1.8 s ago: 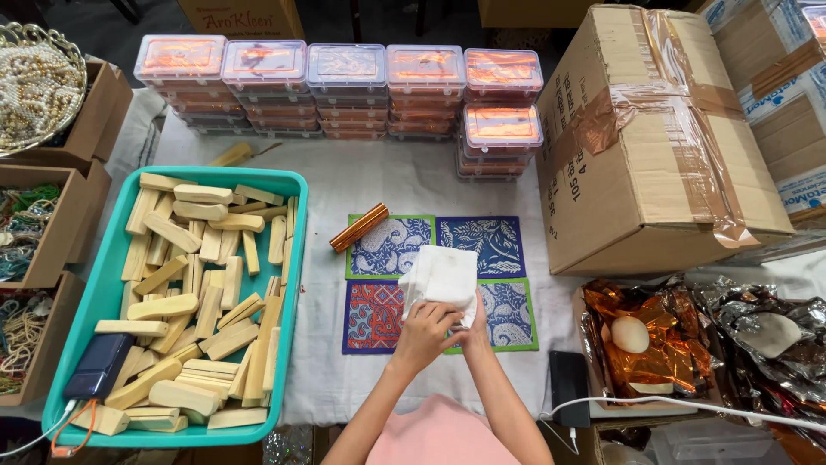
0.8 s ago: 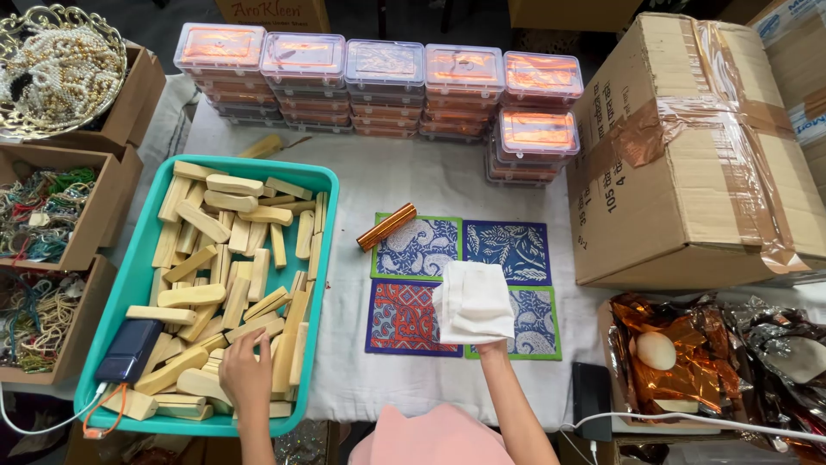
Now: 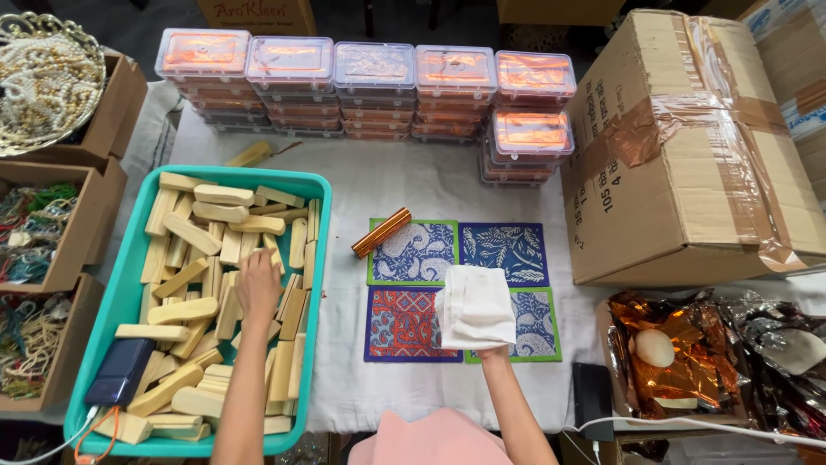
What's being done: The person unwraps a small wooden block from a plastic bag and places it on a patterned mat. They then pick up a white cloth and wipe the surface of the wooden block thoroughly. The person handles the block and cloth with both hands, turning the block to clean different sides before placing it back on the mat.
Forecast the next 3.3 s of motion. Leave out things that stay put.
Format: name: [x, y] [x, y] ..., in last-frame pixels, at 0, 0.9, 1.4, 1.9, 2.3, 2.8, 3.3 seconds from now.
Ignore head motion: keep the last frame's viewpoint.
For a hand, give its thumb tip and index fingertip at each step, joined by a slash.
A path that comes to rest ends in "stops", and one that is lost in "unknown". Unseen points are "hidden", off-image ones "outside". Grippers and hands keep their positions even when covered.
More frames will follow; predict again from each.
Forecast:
white cloth: [475, 309] [495, 318] [503, 323] [512, 330] [516, 325] [529, 323] [502, 327]
pale wooden block: [298, 243] [298, 224] [303, 227] [296, 209] [460, 283] [465, 298] [503, 327]
pale wooden block: hidden hidden hidden [300, 205] [459, 278] [460, 291] [448, 305]
left hand: [278, 262]/[272, 251] [309, 229]/[287, 220] [311, 235]/[291, 214] [302, 218]/[277, 206] [451, 296]/[449, 272] [448, 315]/[440, 291] [502, 340]/[487, 326]
right hand: [501, 297]/[484, 281] [522, 315]/[507, 297] [532, 320]/[517, 299] [543, 326]/[526, 303] [548, 320]/[532, 298] [557, 317]/[540, 300] [526, 307]/[506, 298]

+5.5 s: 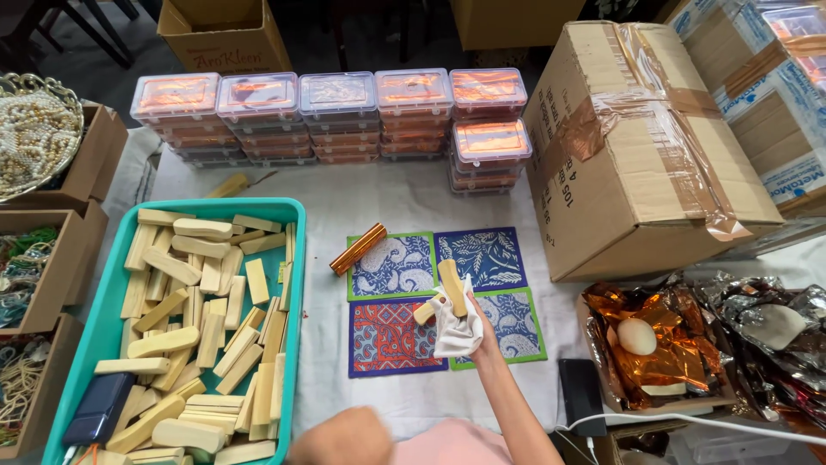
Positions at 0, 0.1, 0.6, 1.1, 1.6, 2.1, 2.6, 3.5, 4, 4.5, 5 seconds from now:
white cloth: [456, 324] [457, 323] [468, 329] [480, 330] [459, 327] [446, 318] [454, 321] [451, 328] [457, 314] [446, 329] [471, 307]
pale wooden block: [453, 288] [452, 287] [460, 294] [474, 291] [440, 299] [447, 302] [432, 306] [429, 305] [461, 315] [425, 303] [467, 315]
right hand: [471, 290]/[450, 291] [470, 291]/[449, 291] [477, 297]/[458, 295] [491, 296]/[470, 295] [463, 295]/[447, 297] [456, 293]/[442, 293] [451, 301]/[440, 306] [453, 303]/[445, 302] [474, 296]/[467, 291] [448, 305]/[440, 303] [486, 295]/[475, 291]

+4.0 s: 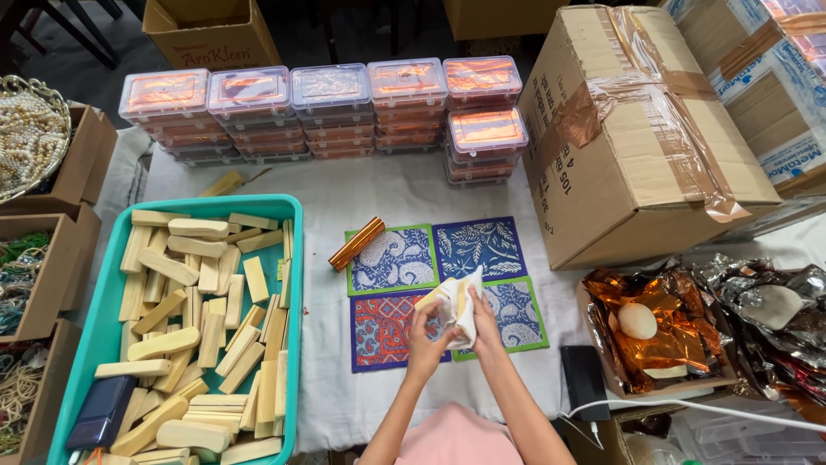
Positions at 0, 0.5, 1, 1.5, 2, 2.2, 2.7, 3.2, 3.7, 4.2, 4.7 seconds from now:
white cloth: [458, 307] [447, 322] [472, 300] [453, 315] [467, 296] [467, 299] [448, 320] [473, 303] [457, 311] [450, 325] [462, 306]
pale wooden block: [462, 307] [425, 298] [468, 308] [446, 296] [472, 315] [473, 316] [441, 284] [470, 314] [465, 308] [439, 296] [472, 316]
left hand: [461, 332]/[443, 304] [429, 309]/[402, 277] [473, 342]/[458, 308] [454, 323]/[426, 282] [469, 333]/[466, 308] [477, 347]/[471, 326] [447, 319]/[417, 278] [462, 322]/[454, 304] [463, 330]/[435, 293] [434, 302]/[413, 278] [471, 335]/[449, 299]
right hand: [474, 288]/[467, 284] [449, 299]/[441, 297] [486, 287]/[475, 283] [462, 293]/[450, 293] [482, 287]/[460, 286] [478, 289]/[460, 291] [453, 298]/[444, 295] [490, 286]/[473, 284] [477, 293]/[458, 292] [464, 297]/[449, 297] [482, 293]/[461, 293]

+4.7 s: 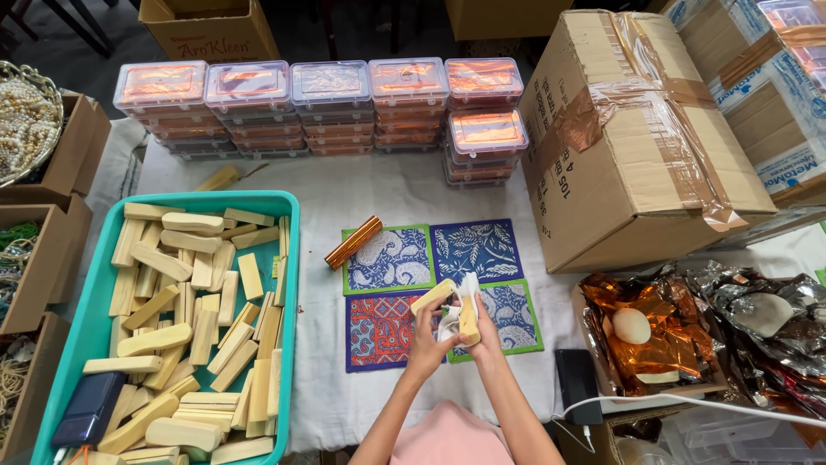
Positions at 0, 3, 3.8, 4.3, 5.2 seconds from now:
white cloth: [458, 307] [457, 300] [458, 302] [445, 309] [481, 289]
pale wooden block: [469, 318] [453, 276] [447, 309] [445, 291] [477, 314]
left hand: [467, 337]/[447, 299] outside/[544, 461] [419, 304]/[423, 294] [447, 323]/[427, 292] [458, 332]/[459, 323]
right hand: [479, 295]/[458, 294] [467, 278]/[459, 275] [459, 292]/[454, 297] [459, 287]/[444, 284] [494, 283]/[483, 283]

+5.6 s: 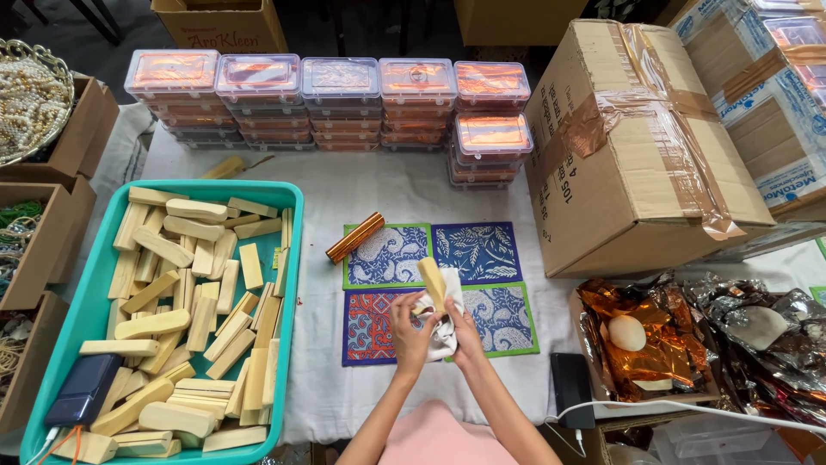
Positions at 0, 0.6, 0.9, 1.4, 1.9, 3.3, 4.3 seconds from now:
white cloth: [443, 316] [479, 290] [445, 313] [457, 314] [468, 297] [453, 299] [452, 320]
pale wooden block: [434, 284] [468, 312] [441, 292] [436, 300] [468, 298] [421, 285] [432, 282]
pale wooden block: [422, 304] [422, 304] [422, 304] [422, 304] [422, 304] hidden [440, 302]
left hand: [441, 316]/[424, 297] [454, 330]/[452, 316] [450, 324]/[428, 298] [435, 312]/[417, 286] [461, 329]/[449, 318] [416, 307]/[409, 295] [421, 292]/[410, 273]
right hand: [452, 299]/[444, 297] [487, 285]/[477, 282] [456, 300]/[442, 298] [468, 296]/[458, 293] [485, 292]/[463, 287] [478, 290]/[456, 286] [459, 300]/[450, 300]

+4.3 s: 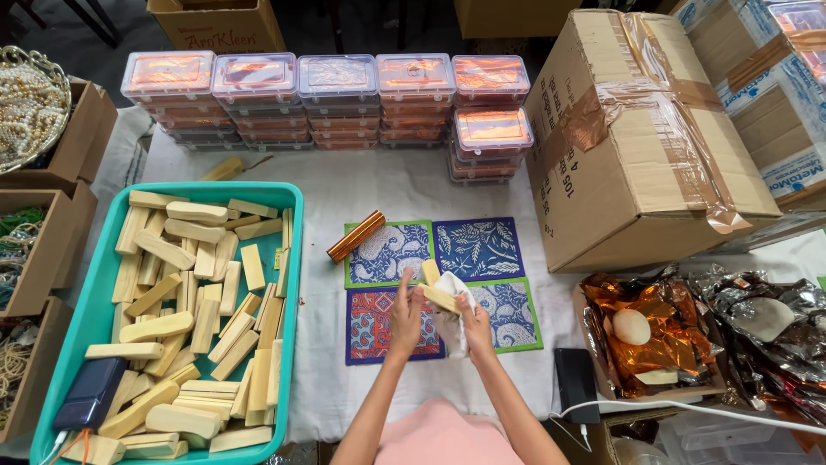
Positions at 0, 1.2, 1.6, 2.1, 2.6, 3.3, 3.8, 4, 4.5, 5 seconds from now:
white cloth: [453, 316] [451, 317] [474, 295] [448, 320] [479, 288] [445, 318] [460, 313] [476, 306] [474, 309] [490, 314]
pale wooden block: [439, 298] [440, 295] [473, 304] [442, 288] [475, 317] [440, 291] [445, 309] [465, 318] [455, 307] [436, 292]
left hand: [421, 288]/[410, 270] [434, 288]/[423, 270] [470, 333]/[455, 299] [452, 316]/[415, 278] [472, 328]/[472, 312] [448, 317]/[421, 285] [438, 306]/[430, 287] [456, 337]/[453, 316] [439, 316]/[435, 301] [410, 307]/[413, 305]
right hand: [460, 296]/[451, 297] [460, 294]/[452, 289] [499, 286]/[474, 280] [457, 297]/[450, 289] [495, 288]/[480, 284] [456, 304]/[440, 300] [468, 303]/[463, 299] [488, 298]/[481, 295] [480, 297]/[477, 295] [499, 304]/[503, 300]

